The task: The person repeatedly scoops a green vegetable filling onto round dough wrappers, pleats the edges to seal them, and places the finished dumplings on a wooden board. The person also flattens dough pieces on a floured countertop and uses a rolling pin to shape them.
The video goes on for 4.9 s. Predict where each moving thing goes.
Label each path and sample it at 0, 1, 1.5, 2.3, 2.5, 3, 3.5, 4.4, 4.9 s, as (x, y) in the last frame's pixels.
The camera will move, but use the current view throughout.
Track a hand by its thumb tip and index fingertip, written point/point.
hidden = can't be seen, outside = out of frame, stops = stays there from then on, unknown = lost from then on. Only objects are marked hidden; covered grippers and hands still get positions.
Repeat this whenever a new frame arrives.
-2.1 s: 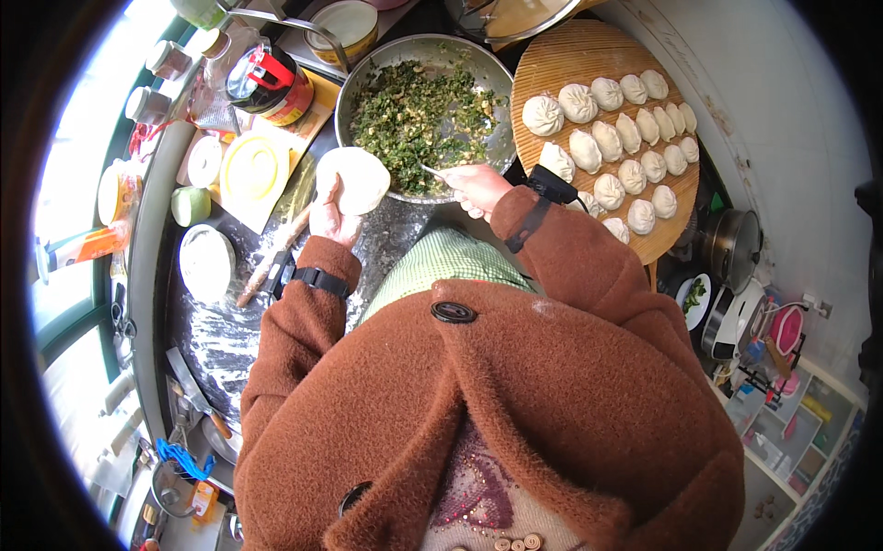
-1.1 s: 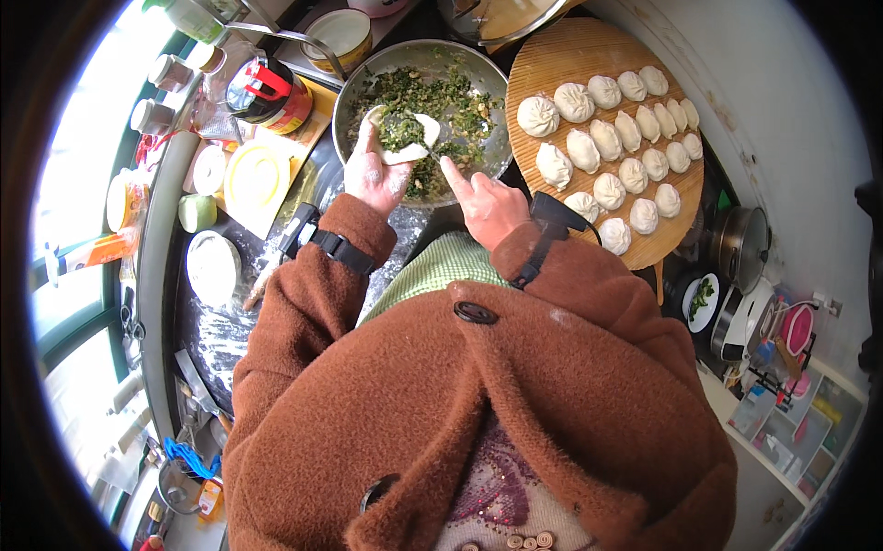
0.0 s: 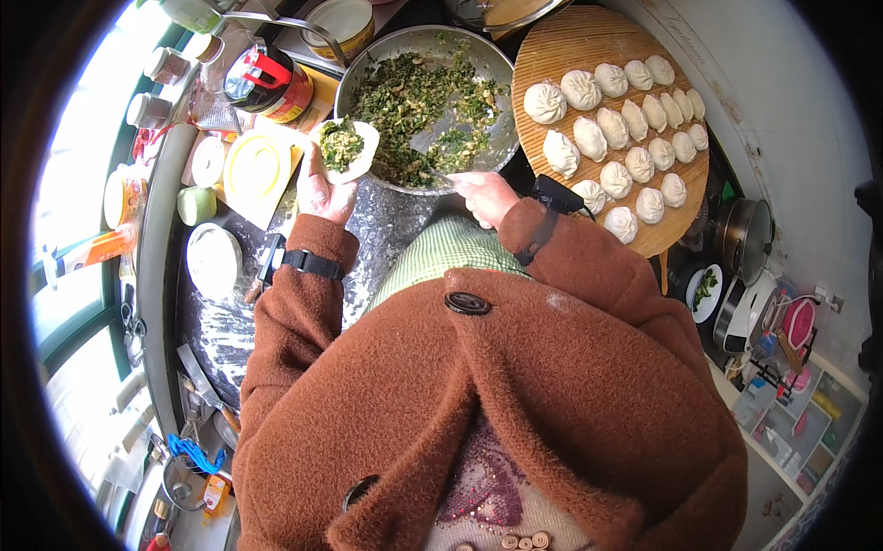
dough wrapper for a vegetable bun: (344, 149) (396, 132) (409, 129) (394, 133) (394, 135) (412, 149) (414, 152) (423, 163) (420, 160)
metal spoon: (439, 175) (443, 138) (438, 149) (463, 122) (467, 150) (475, 163) (489, 184) stops
left hand: (311, 143)/(331, 126) (357, 121)/(379, 105) (377, 111)/(404, 103) (356, 117)/(385, 102) (356, 120)/(386, 105) (380, 128)/(412, 117) (381, 130)/(409, 119) (392, 138)/(420, 128) (389, 137)/(417, 127)
right hand: (458, 186)/(447, 180) (464, 167)/(457, 140) (469, 197)/(449, 159) (491, 179)/(483, 142) (478, 186)/(477, 157) (447, 145)/(442, 106) (472, 129)/(456, 109) (450, 154)/(452, 143) (451, 155)/(441, 136)

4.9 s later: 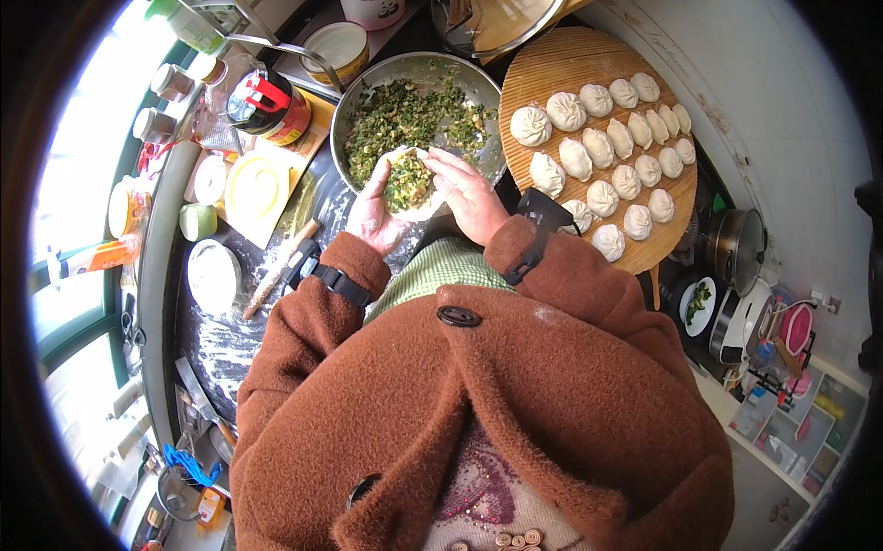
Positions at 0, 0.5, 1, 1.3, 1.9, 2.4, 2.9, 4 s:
dough wrapper for a vegetable bun: (411, 183) (412, 182) (413, 187) (415, 188) (420, 192) (424, 192) (426, 200) (427, 198)
left hand: (381, 161)/(408, 152) (378, 159)/(407, 150) (387, 162)/(415, 154) (392, 163)/(419, 155) (400, 165)/(425, 161) (419, 175)/(432, 161) (422, 182)/(436, 169) (419, 171)/(435, 162)
right hand: (440, 178)/(431, 160) (443, 190)/(433, 164) (442, 188)/(438, 176) (440, 189)/(438, 183) (443, 189)/(439, 175) (450, 186)/(451, 180) (450, 189)/(447, 176) (454, 187)/(454, 181)

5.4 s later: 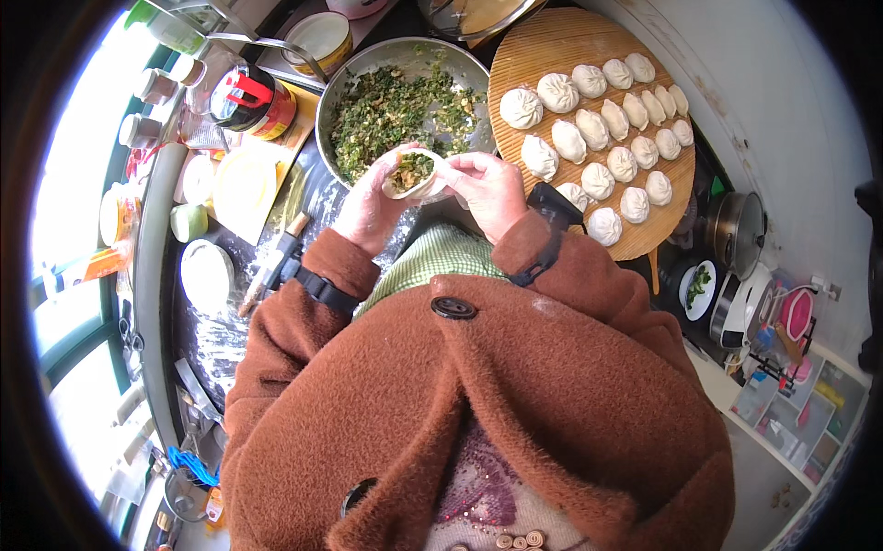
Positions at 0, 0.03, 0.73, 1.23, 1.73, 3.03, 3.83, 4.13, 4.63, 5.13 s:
dough wrapper for a vegetable bun: (414, 175) (414, 177) (420, 198) (423, 192) (426, 200) (429, 197) (429, 192) (428, 192) (430, 206) (429, 208)
left hand: (395, 152)/(421, 144) (395, 155)/(420, 147) (420, 182)/(429, 170) (416, 177)/(427, 160) (424, 183)/(434, 162) (422, 185)/(433, 163) (404, 154)/(435, 155) (408, 160)/(436, 156) (422, 169)/(440, 173) (411, 168)/(439, 169)
right hand: (443, 169)/(441, 165) (442, 170)/(440, 166) (433, 185)/(438, 175) (439, 190)/(442, 184) (438, 190)/(438, 180) (440, 189)/(441, 181) (443, 179)/(446, 174) (443, 184)/(446, 177) (450, 208)/(437, 195) (441, 196)/(445, 186)

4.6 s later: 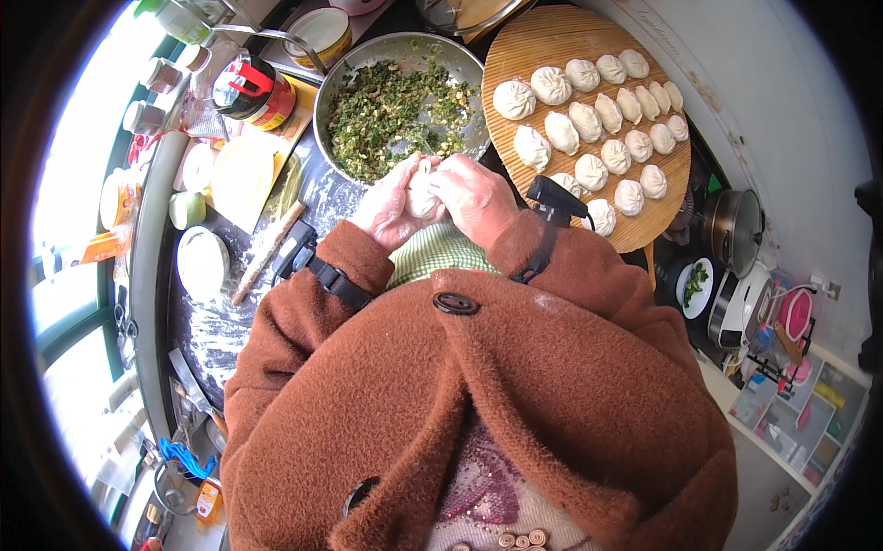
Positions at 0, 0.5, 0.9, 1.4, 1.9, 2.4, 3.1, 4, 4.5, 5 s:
dough wrapper for a vegetable bun: (422, 191) (421, 193) (416, 191) (416, 195) (409, 191) (399, 232) (347, 255) (306, 337) (296, 345) (322, 308)
left hand: (415, 156)/(433, 161) (404, 154)/(432, 156) (385, 152)/(428, 160) (387, 151)/(427, 170) (382, 159)/(423, 161) (375, 171)/(424, 210) (302, 245)/(351, 229) (278, 332)/(301, 307) (271, 349)/(289, 319) (301, 363)/(313, 337)
right hand: (442, 193)/(428, 180) (433, 182)/(437, 172) (431, 181)/(435, 174) (433, 188)/(436, 181) (429, 189)/(433, 185) (412, 226)/(403, 218) (355, 241)/(368, 231) (311, 335)/(309, 332) (306, 350)/(293, 326) (317, 323)/(305, 300)

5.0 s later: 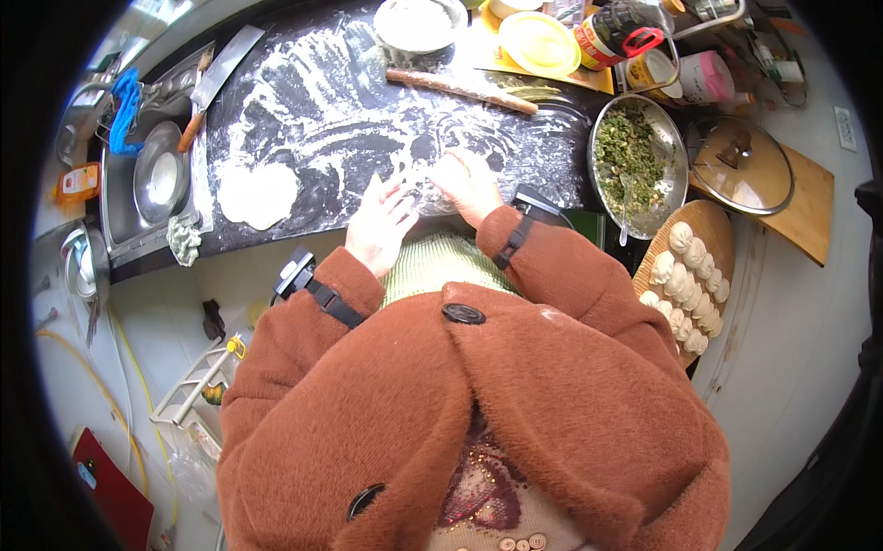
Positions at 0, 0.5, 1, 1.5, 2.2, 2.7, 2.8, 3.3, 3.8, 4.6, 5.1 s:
dough wrapper for a vegetable bun: (450, 175) (401, 159) (399, 156) (398, 158) (419, 161) (442, 150) (451, 149) (426, 153) (532, 194) (676, 367) (667, 354)
left hand: (373, 182)/(403, 180) (357, 204)/(369, 200) (365, 197)/(370, 190) (360, 199)/(366, 191) (359, 195)/(365, 187) (362, 181)/(370, 175) (366, 179)/(375, 173) (369, 172)/(374, 166) (388, 149)/(396, 144) (450, 178)/(450, 165) (412, 185)/(412, 172)
right hand: (432, 177)/(443, 153) (394, 174)/(397, 143) (398, 173)/(402, 138) (394, 185)/(387, 156) (416, 189)/(416, 148) (461, 122)/(435, 129) (470, 123)/(440, 131) (408, 183)/(411, 146) (553, 172)/(532, 159) (682, 353)/(682, 359) (672, 350)/(675, 355)

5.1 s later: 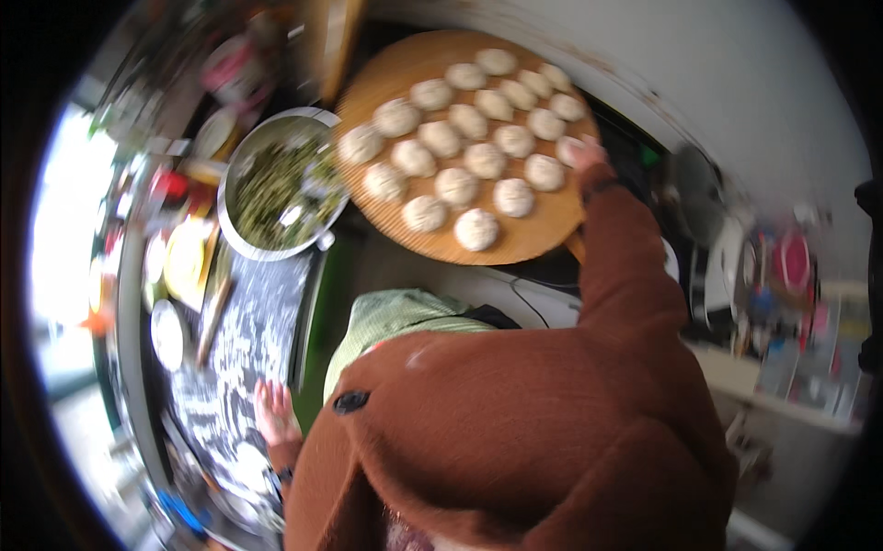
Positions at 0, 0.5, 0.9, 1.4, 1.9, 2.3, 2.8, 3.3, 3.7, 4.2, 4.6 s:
long dried loofah: hidden hidden hidden (794, 299) (794, 299) (794, 299) (791, 288) (786, 279) (789, 285) (755, 299) outside
left hand: (260, 390)/(258, 379) (260, 423)/(256, 418) (246, 431)/(245, 427) (308, 389)/(299, 375) (477, 390)/(474, 375) (526, 357)/(523, 345) (525, 334)/(516, 322) (446, 487)/(432, 485) (435, 479)/(424, 479) (398, 479)/(390, 475) (389, 529)/(364, 510)
right hand: (569, 142)/(581, 136) (480, 154)/(479, 139) (455, 301)/(455, 284) (600, 373)/(607, 366) (672, 404)/(673, 399) (734, 360)/(733, 355) (774, 277)/(772, 276) (769, 250)/(770, 249) (785, 260)/(784, 258) (701, 319)/(705, 294) (422, 518)/(386, 516)

